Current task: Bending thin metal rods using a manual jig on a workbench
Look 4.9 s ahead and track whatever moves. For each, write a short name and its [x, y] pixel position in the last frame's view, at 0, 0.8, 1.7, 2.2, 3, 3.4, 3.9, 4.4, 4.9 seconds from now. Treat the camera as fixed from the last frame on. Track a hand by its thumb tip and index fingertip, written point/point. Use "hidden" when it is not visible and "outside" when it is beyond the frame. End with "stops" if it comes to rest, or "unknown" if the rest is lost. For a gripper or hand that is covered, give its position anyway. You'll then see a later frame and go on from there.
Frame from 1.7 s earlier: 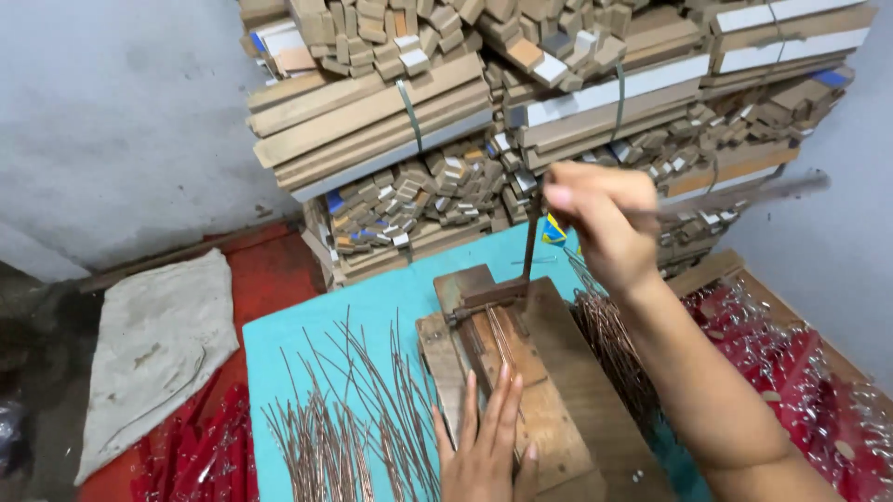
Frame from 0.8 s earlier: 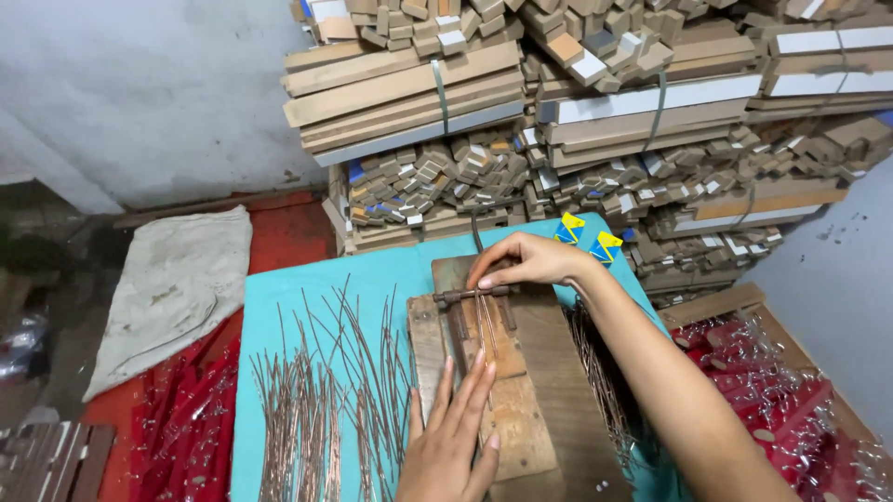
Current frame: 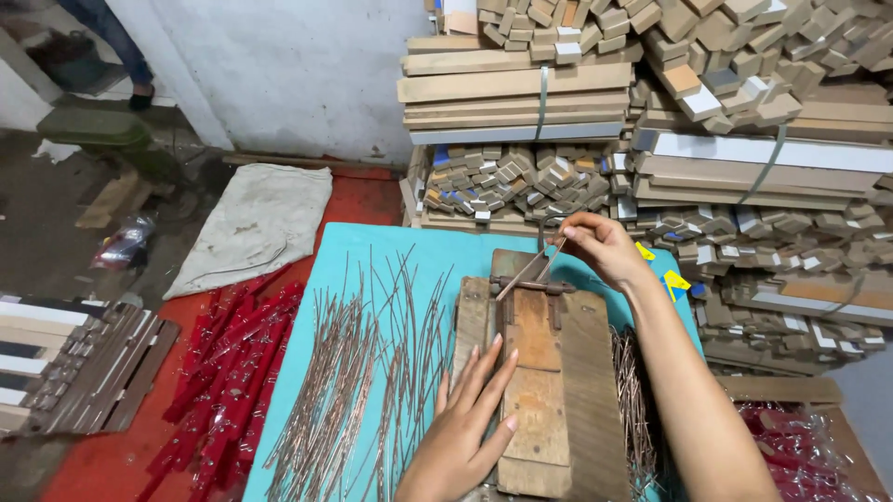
small bunch of thin copper rods: [532, 266] [636, 306] hidden hidden hidden hidden hidden hidden hidden
small bunch of thin copper rods: hidden hidden [331, 409] [414, 364] [599, 260] [590, 269] [610, 184] [555, 212] [537, 288]
left hand: [520, 413]/[517, 350] [356, 416]/[331, 407] [325, 417]/[326, 415] [407, 360]/[422, 348] [553, 307]/[559, 288] [550, 314]/[557, 304] [513, 317]/[523, 288] [489, 364]/[500, 336] [508, 379]/[517, 340]
right hand: [565, 233]/[560, 230] [645, 336]/[640, 328] [657, 401]/[652, 371] [571, 370]/[557, 342] [567, 274]/[563, 269] [563, 281]/[557, 270] [592, 187]/[587, 184] [547, 203]/[542, 202] [531, 261]/[526, 263]

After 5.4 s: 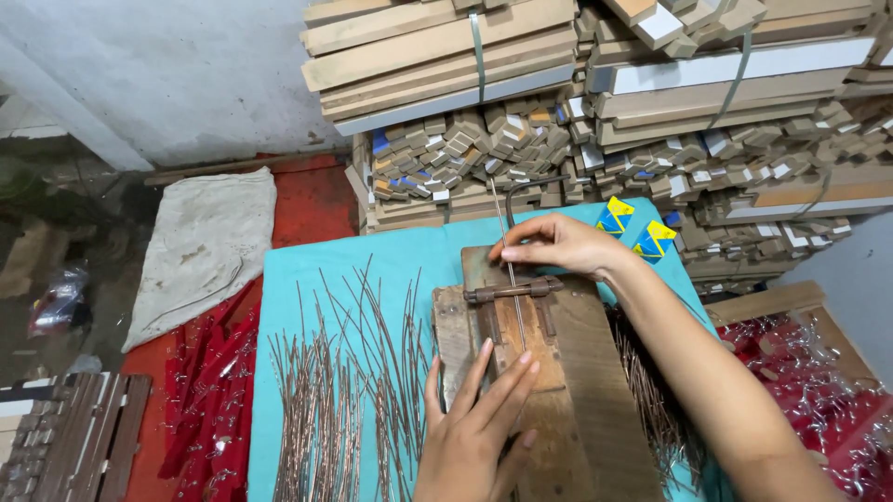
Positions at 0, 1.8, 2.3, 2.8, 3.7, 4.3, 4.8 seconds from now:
bent metal jig lever: [512, 191] hidden [637, 311] [605, 89] [515, 194] stops
small bunch of thin copper rods: [509, 268] [516, 360] [516, 360] [516, 360] [516, 360] [528, 324] [573, 243]
left hand: [535, 425]/[535, 365] [557, 456]/[549, 379] [548, 444]/[549, 380] [567, 448]/[562, 375] [559, 429]/[556, 361] [542, 432]/[529, 362] [358, 477]/[326, 451]

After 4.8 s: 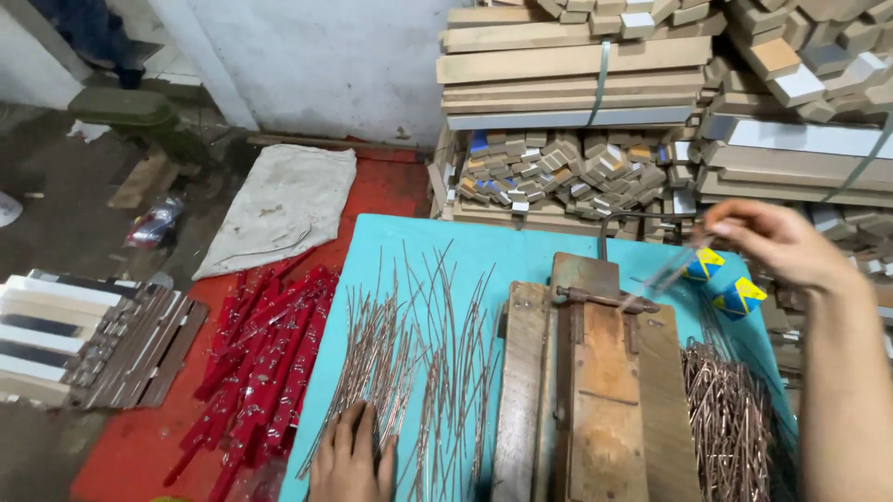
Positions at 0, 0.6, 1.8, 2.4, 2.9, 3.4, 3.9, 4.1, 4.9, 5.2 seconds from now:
small bunch of thin copper rods: [667, 273] [703, 325] hidden hidden hidden hidden hidden hidden hidden hidden
small bunch of thin copper rods: hidden hidden [374, 381] [520, 388] [758, 351] [740, 354] [710, 362] [709, 365] [692, 358] [677, 351]
left hand: [397, 439]/[374, 406] [378, 427]/[371, 416] [376, 387]/[376, 379] [525, 381]/[512, 370] [729, 375]/[722, 336] [704, 387]/[721, 362] [682, 387]/[697, 364] [681, 390]/[689, 366] [663, 382]/[674, 363] [667, 375]/[672, 347]
right hand: [721, 235]/[700, 232] [732, 381]/[724, 356] [734, 436]/[725, 415] [672, 465]/[652, 410] [647, 418]/[648, 394] [657, 413]/[660, 400] [642, 405]/[640, 397] [642, 401]/[646, 398] [630, 404]/[645, 402] [628, 391]/[623, 379]

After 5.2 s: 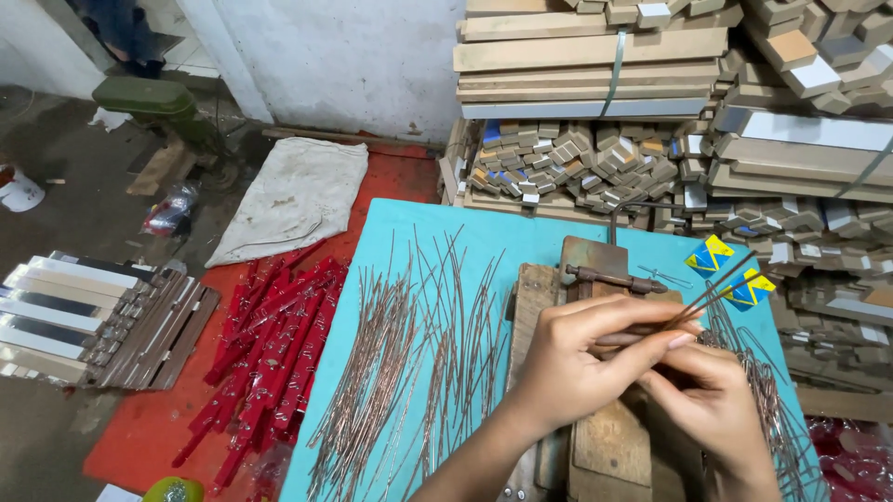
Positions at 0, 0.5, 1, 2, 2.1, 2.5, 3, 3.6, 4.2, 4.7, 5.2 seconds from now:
bent metal jig lever: [618, 208] [618, 208] [618, 208] [618, 208] [618, 208] [618, 208] [618, 208] [622, 205] [682, 83] [773, 259] [738, 365]
small bunch of thin copper rods: [687, 315] [719, 290] [727, 285] [656, 196] [657, 193] [639, 205] [619, 264] [612, 309] stops
left hand: [676, 337]/[682, 309] [715, 303]/[728, 281] [707, 307]/[724, 284] [529, 335]/[542, 317] [526, 337]/[540, 321] [537, 345]/[552, 327] [576, 361]/[590, 322] [605, 388]/[625, 342] [600, 392]/[621, 333] [605, 412]/[564, 312] [603, 446]/[616, 356]
right hand: [637, 368]/[631, 356] [651, 358]/[653, 345] [671, 343]/[676, 334] [652, 192]/[647, 191] [653, 195]/[647, 192] [630, 200]/[623, 200] [604, 256]/[596, 257] [629, 209]/[641, 237] [665, 106]/[670, 107] [780, 373]/[823, 360] [722, 470]/[708, 494]

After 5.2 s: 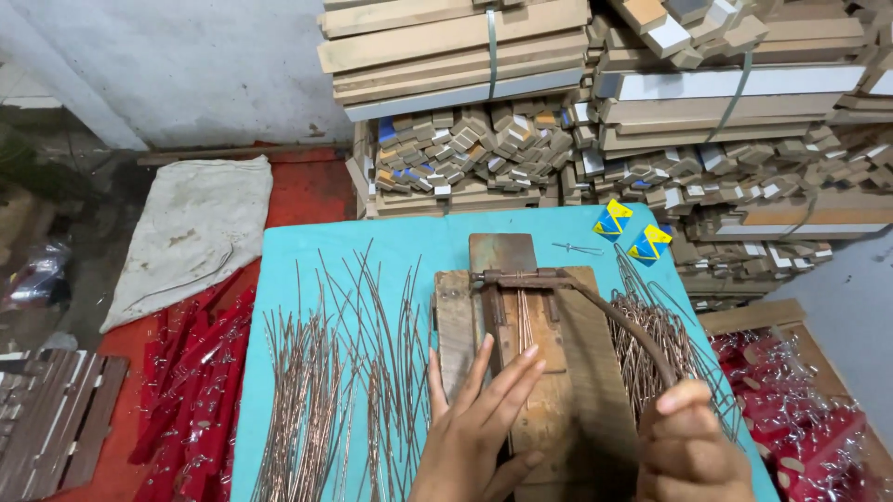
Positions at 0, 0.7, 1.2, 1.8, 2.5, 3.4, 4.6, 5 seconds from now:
bent metal jig lever: [649, 349] [542, 107] [519, 197] stops
small bunch of thin copper rods: [525, 321] [525, 321] [525, 321] [517, 271] [620, 284] stops
small bunch of thin copper rods: hidden hidden hidden hidden hidden [274, 423] [318, 392] [489, 427]
left hand: [544, 453]/[539, 362] [536, 442]/[536, 360] [533, 436]/[529, 356] [490, 431]/[473, 357] [302, 438]/[279, 434] [280, 429]/[274, 434] [312, 411]/[313, 400] [464, 426]/[461, 401]
right hand: [650, 467]/[642, 488] [520, 143]/[527, 128] [526, 246]/[508, 245] [546, 224]/[539, 225] [643, 302]/[634, 285] [660, 364]/[659, 327] [682, 391]/[671, 361] [649, 408]/[635, 381]

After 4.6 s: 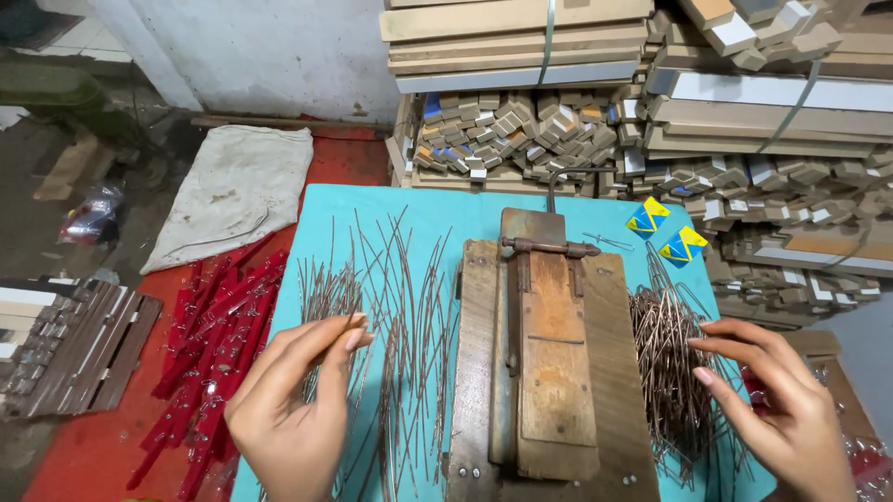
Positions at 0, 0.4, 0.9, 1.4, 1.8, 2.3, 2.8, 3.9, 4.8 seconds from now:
small bunch of thin copper rods: [357, 314] [533, 318] [729, 236] [669, 223] [638, 229] [631, 225] [622, 225] [597, 218] [572, 170]
left hand: [350, 330]/[352, 319] [509, 316]/[511, 292] [697, 259]/[709, 224] [646, 238]/[661, 216] [630, 236]/[644, 221] [622, 232]/[635, 213] [623, 236]/[645, 204] [606, 207]/[623, 152] [495, 310]/[513, 284]
right hand: [704, 376]/[696, 346] [670, 380]/[659, 354] [684, 385]/[673, 363] [637, 365]/[629, 336] [558, 318]/[553, 286] [555, 296]/[548, 281] [555, 295]/[555, 289] [581, 240]/[583, 228] [573, 171]/[568, 164]

